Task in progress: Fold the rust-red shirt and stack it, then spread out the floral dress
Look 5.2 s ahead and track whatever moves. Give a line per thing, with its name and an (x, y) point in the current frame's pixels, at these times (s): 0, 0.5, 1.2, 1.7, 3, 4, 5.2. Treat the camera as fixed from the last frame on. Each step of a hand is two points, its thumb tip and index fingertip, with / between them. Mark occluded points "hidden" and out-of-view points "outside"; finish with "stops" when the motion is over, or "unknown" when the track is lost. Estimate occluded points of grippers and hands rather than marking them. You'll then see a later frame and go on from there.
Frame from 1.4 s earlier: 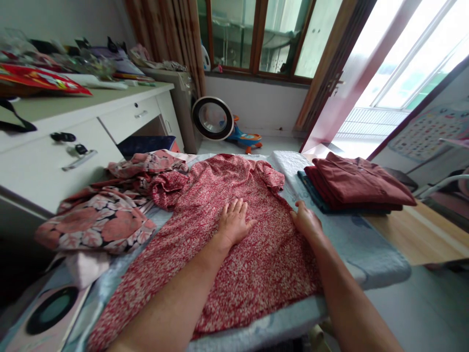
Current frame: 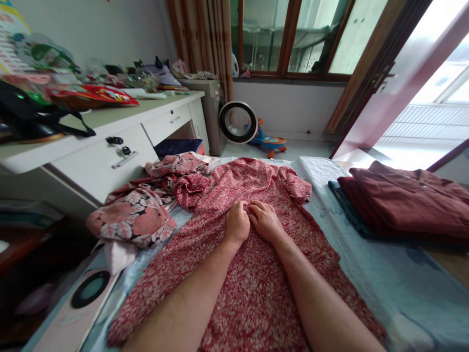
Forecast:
red floral dress: (248, 240) (240, 240) stops
left hand: (242, 212)/(248, 204) (206, 186)/(208, 181) (203, 190)/(203, 189) (200, 176)/(197, 173) (194, 188)/(195, 180) (203, 199)/(206, 199) (208, 226)/(209, 226)

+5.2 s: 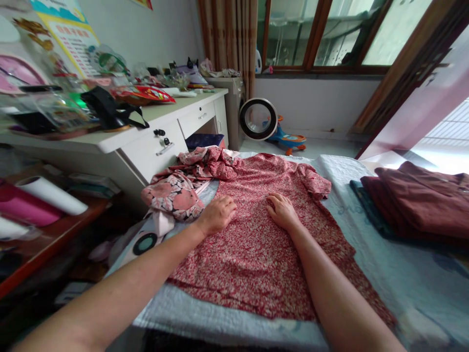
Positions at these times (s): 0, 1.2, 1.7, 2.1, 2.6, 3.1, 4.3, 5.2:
left hand: (231, 209)/(231, 210) (208, 249)/(215, 251) (216, 289)/(216, 282) (209, 292)/(212, 291) (209, 295)/(214, 292) (190, 290)/(200, 292) (238, 312)/(237, 312) (278, 323)/(279, 314)
right hand: (267, 206)/(266, 198) (269, 220)/(269, 217) (251, 285)/(250, 284) (244, 302)/(244, 298) (242, 299)/(239, 305) (241, 306)/(239, 313) (305, 307)/(294, 312) (312, 317)/(309, 327)

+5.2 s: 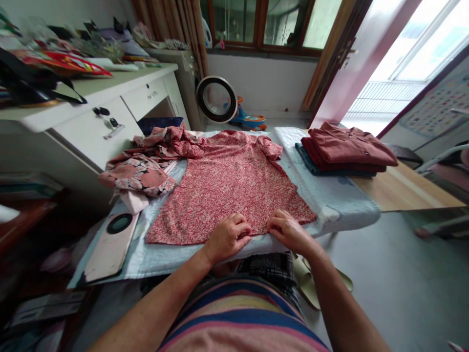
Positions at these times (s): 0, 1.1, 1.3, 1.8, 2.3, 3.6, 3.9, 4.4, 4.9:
left hand: (250, 239)/(250, 234) (251, 238)/(250, 238) (251, 238)/(250, 238) (250, 239)/(250, 237) (277, 201)/(280, 193) (266, 180)/(265, 175) (247, 164)/(244, 159) (249, 160)/(243, 158) (251, 161)/(245, 155)
right hand: (271, 228)/(269, 234) (300, 216)/(293, 215) (295, 207)/(288, 204) (292, 189)/(293, 190) (294, 192)/(295, 188) (277, 153)/(277, 150) unknown

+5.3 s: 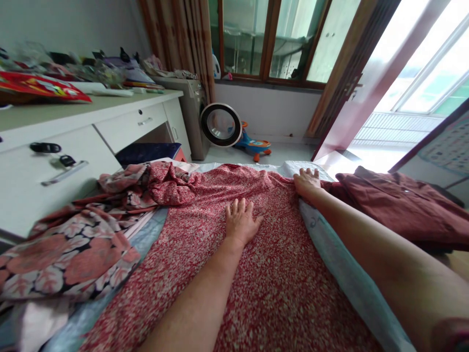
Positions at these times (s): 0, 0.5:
left hand: (262, 217)/(252, 203) (252, 210)/(247, 203)
right hand: (295, 181)/(294, 179) (281, 199)/(277, 197)

